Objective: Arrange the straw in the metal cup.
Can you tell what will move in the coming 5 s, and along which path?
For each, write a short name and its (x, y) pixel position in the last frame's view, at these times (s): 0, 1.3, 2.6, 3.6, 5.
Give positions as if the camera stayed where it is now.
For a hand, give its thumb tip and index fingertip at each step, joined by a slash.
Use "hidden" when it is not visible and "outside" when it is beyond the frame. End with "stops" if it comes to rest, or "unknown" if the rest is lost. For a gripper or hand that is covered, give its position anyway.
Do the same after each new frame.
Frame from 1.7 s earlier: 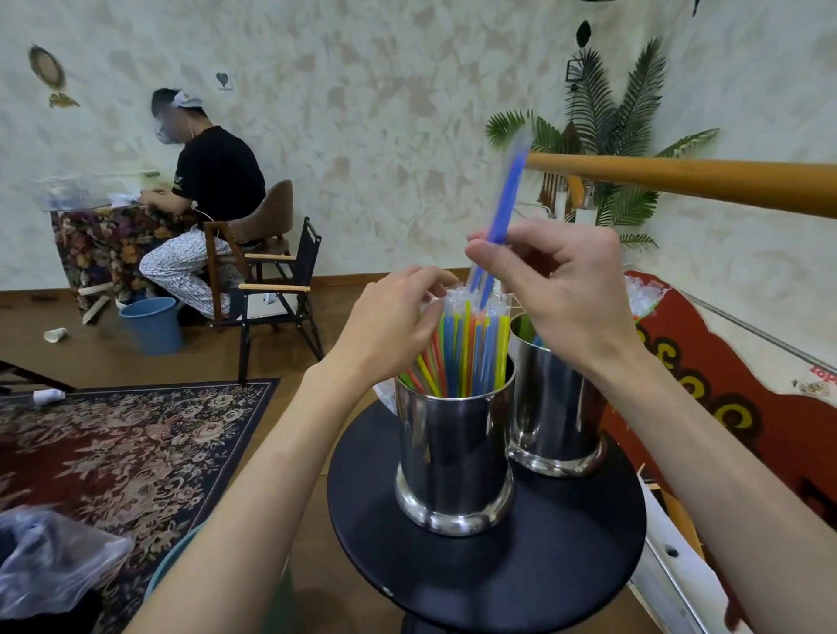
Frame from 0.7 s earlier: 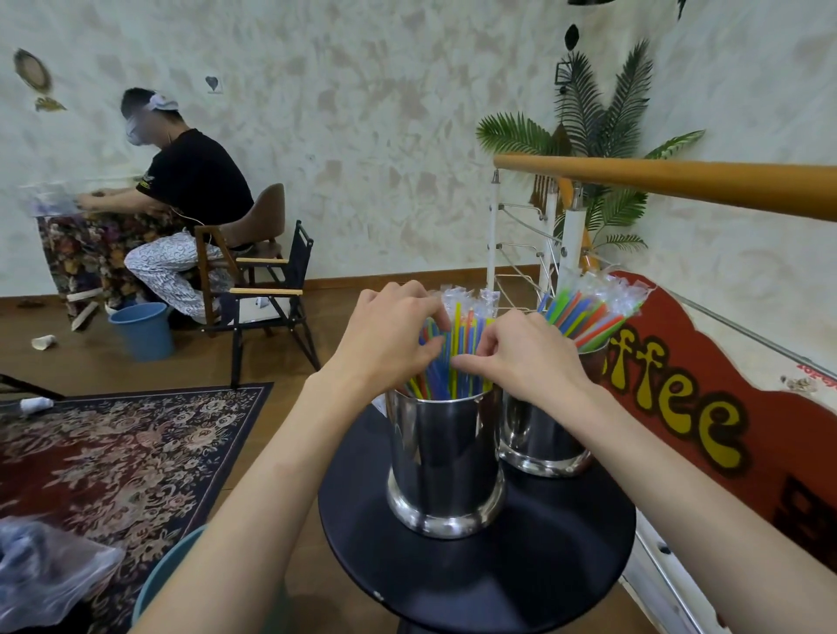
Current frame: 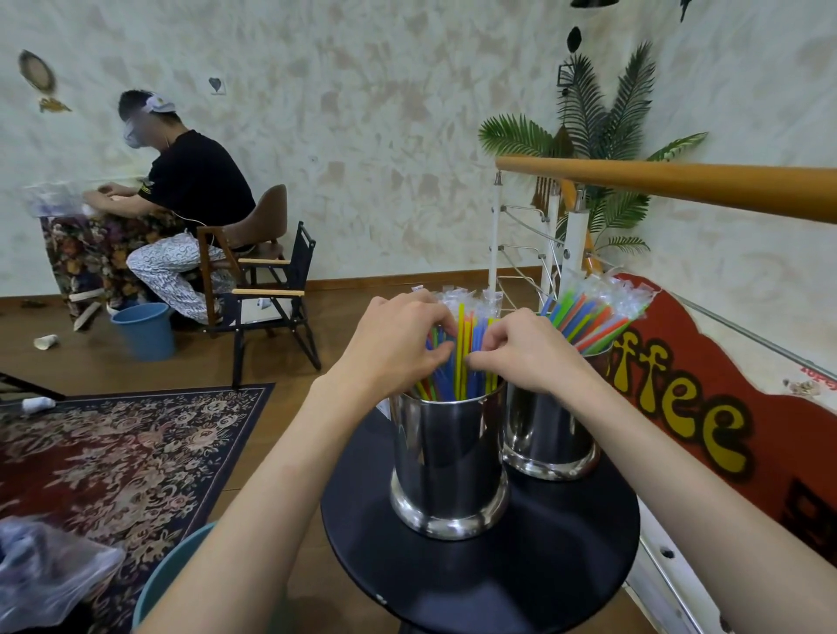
blue wrapped straws: (476, 356) (485, 274) (446, 357) hidden hidden
left hand: (456, 336)/(457, 329) (434, 277)/(442, 275) (457, 332)/(456, 296) (487, 331)/(470, 322) (482, 334)/(472, 322)
right hand: (465, 357)/(483, 368) (485, 277)/(470, 255) (480, 339)/(514, 341) (475, 353)/(479, 355) (471, 349)/(479, 358)

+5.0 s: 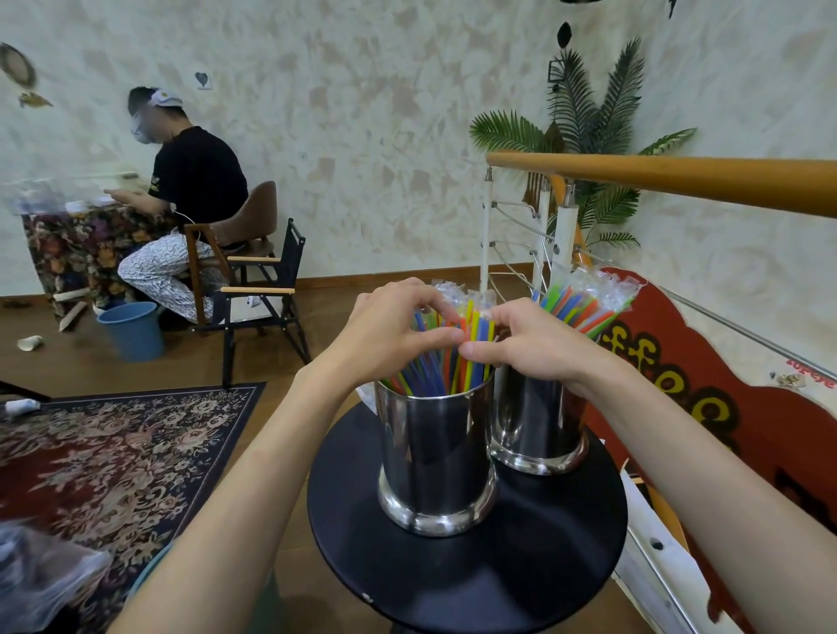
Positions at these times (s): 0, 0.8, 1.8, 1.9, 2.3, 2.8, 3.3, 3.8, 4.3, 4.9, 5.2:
orange and yellow wrapped straws: hidden hidden hidden hidden hidden hidden hidden (455, 345) (448, 337) (427, 297) (452, 261)
left hand: (467, 328)/(458, 316) (464, 324)/(444, 309) (440, 318)/(444, 316) (465, 330)/(446, 321) (454, 324)/(439, 301) (442, 323)/(446, 325) (451, 323)/(444, 315) (443, 323)/(453, 325) (456, 308)/(449, 311) (422, 246)/(421, 254) (404, 246)/(416, 248)
right hand: (457, 344)/(466, 352) (444, 347)/(472, 356) (461, 344)/(477, 342) (465, 345)/(475, 342) (475, 347)/(472, 357) (469, 346)/(464, 350) (458, 345)/(449, 340) (442, 347)/(462, 356) (438, 331)/(438, 337) (451, 322)/(417, 323) (461, 284)/(441, 268)

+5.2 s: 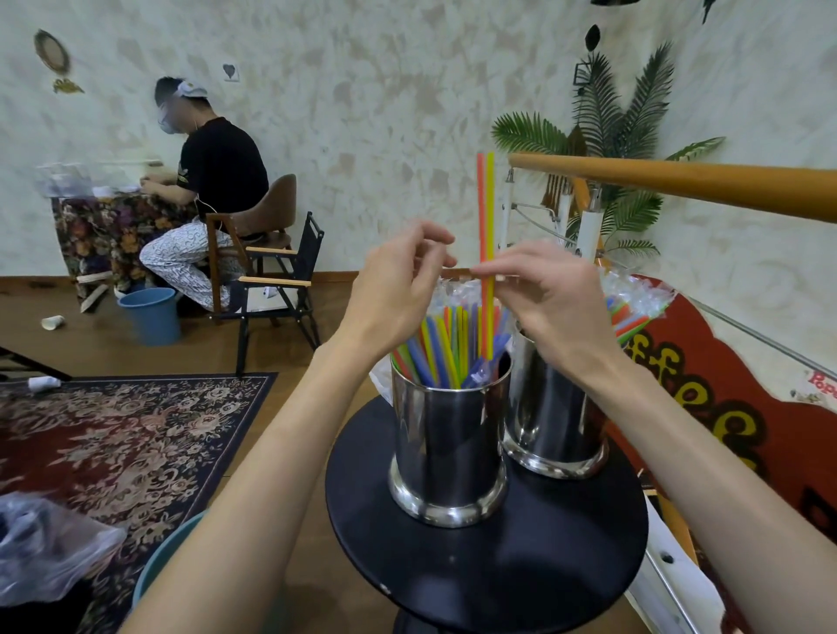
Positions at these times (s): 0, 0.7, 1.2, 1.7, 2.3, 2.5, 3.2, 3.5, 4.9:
orange and yellow wrapped straws: (487, 259) (464, 310) hidden hidden hidden hidden hidden hidden hidden
left hand: (439, 242)/(450, 244) (456, 230)/(452, 200) (453, 310)/(466, 288) (496, 344)/(476, 313) (450, 298)/(460, 267) (450, 304)/(454, 303) (436, 282)/(442, 276) (462, 287)/(449, 282) (446, 301)/(442, 273)
right hand: (494, 282)/(476, 266) (446, 318)/(471, 340) (538, 298)/(535, 307) (481, 327)/(486, 327) (482, 312)/(459, 299) (496, 307)/(494, 308) (457, 343)/(471, 349) (458, 342)/(451, 335) (469, 334)/(483, 340)

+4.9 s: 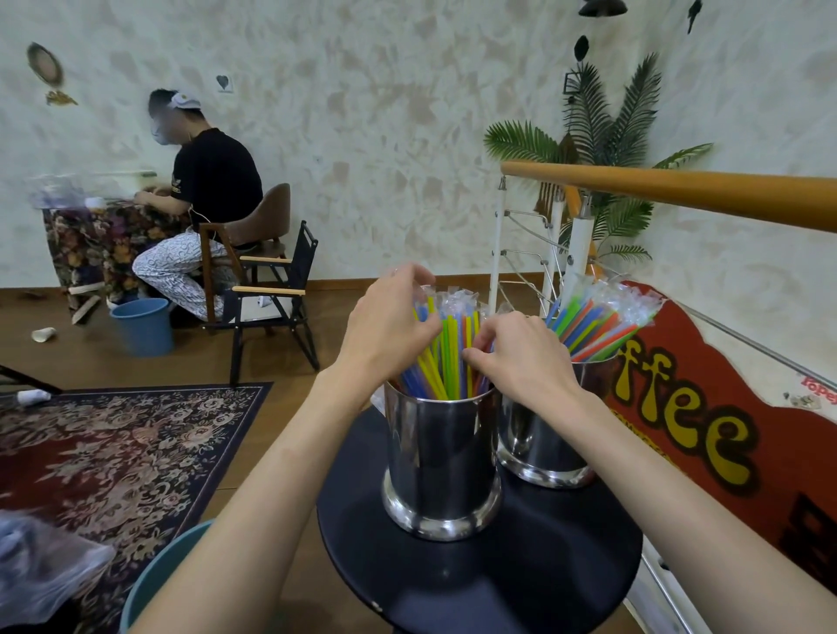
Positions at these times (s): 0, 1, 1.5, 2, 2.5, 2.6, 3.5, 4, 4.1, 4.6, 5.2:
yellow and blue wrapped straws: hidden hidden hidden hidden hidden hidden (461, 346) (471, 322) (468, 318) (447, 287) (508, 253)
left hand: (436, 311)/(432, 282) (468, 330)/(438, 312) (448, 336)/(452, 280) (456, 333)/(449, 300) (453, 338)/(452, 312) (454, 336)/(454, 315) (450, 322)/(449, 305) (478, 350)/(463, 336) (485, 345)/(462, 343) (460, 268)/(447, 301) (431, 255)/(439, 276)
right hand: (460, 343)/(474, 349) (465, 340)/(473, 346) (466, 339)/(477, 338) (460, 344)/(465, 347) (442, 354)/(463, 352) (444, 354)/(463, 355) (450, 339)/(469, 350) (461, 300)/(475, 311) (458, 295)/(472, 303) (474, 322)/(457, 332) (485, 261)/(478, 234)

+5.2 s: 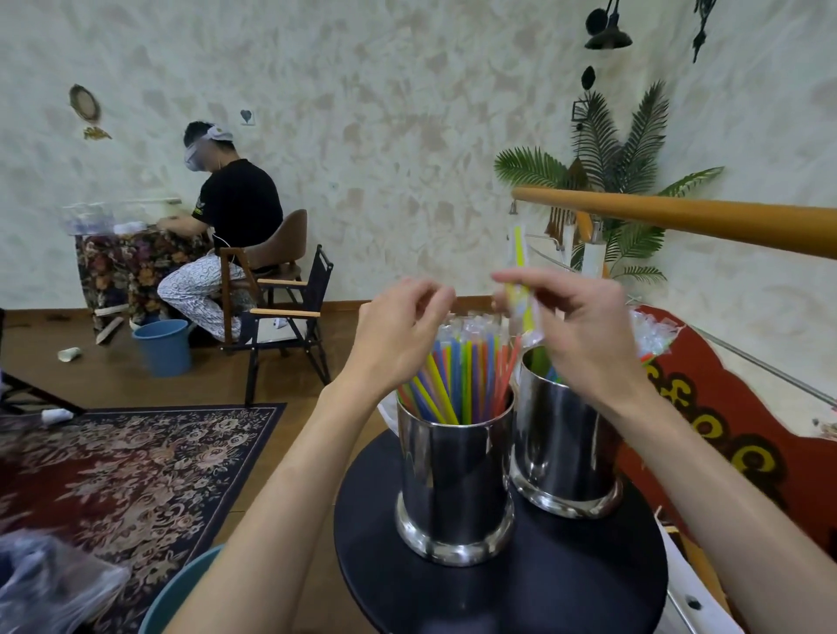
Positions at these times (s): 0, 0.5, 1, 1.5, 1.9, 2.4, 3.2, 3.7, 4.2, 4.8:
yellow and blue wrapped straws: (523, 285) (490, 325) (460, 377) hidden hidden hidden hidden hidden hidden hidden
left hand: (448, 285)/(455, 305) (443, 317)/(455, 309) (458, 339)/(462, 331) (492, 351)/(474, 336) (482, 363)/(472, 332) (482, 362)/(470, 331) (484, 362)/(453, 331) (459, 350)/(448, 310) (452, 355)/(450, 335) (475, 350)/(475, 335)
right hand: (501, 293)/(494, 267) (471, 306)/(500, 339) (444, 386)/(470, 379) (484, 372)/(514, 376) (487, 376)/(507, 364) (483, 378)/(504, 368) (476, 385)/(501, 385) (477, 364)/(512, 387) (494, 372)/(518, 395) (474, 375)/(510, 392)

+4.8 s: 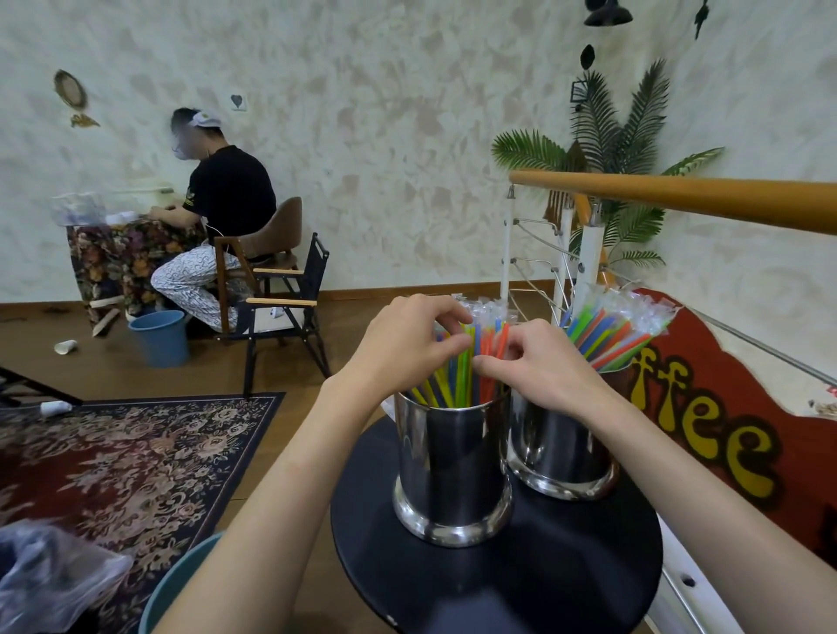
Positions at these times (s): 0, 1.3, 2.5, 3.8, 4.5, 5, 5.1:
orange wrapped straws: hidden hidden hidden (483, 361) (482, 359) (484, 328) (482, 327)
left hand: (471, 333)/(470, 318) (467, 346)/(468, 313) (472, 328)/(453, 312) (485, 341)/(474, 309) (467, 344)/(468, 311) (500, 353)/(469, 363) (494, 345)/(462, 363)
right hand: (470, 359)/(506, 376) (466, 374)/(487, 360) (473, 352)/(503, 354) (474, 366)/(482, 349) (471, 362)/(482, 356) (476, 305)/(483, 295) (473, 304)/(493, 289)

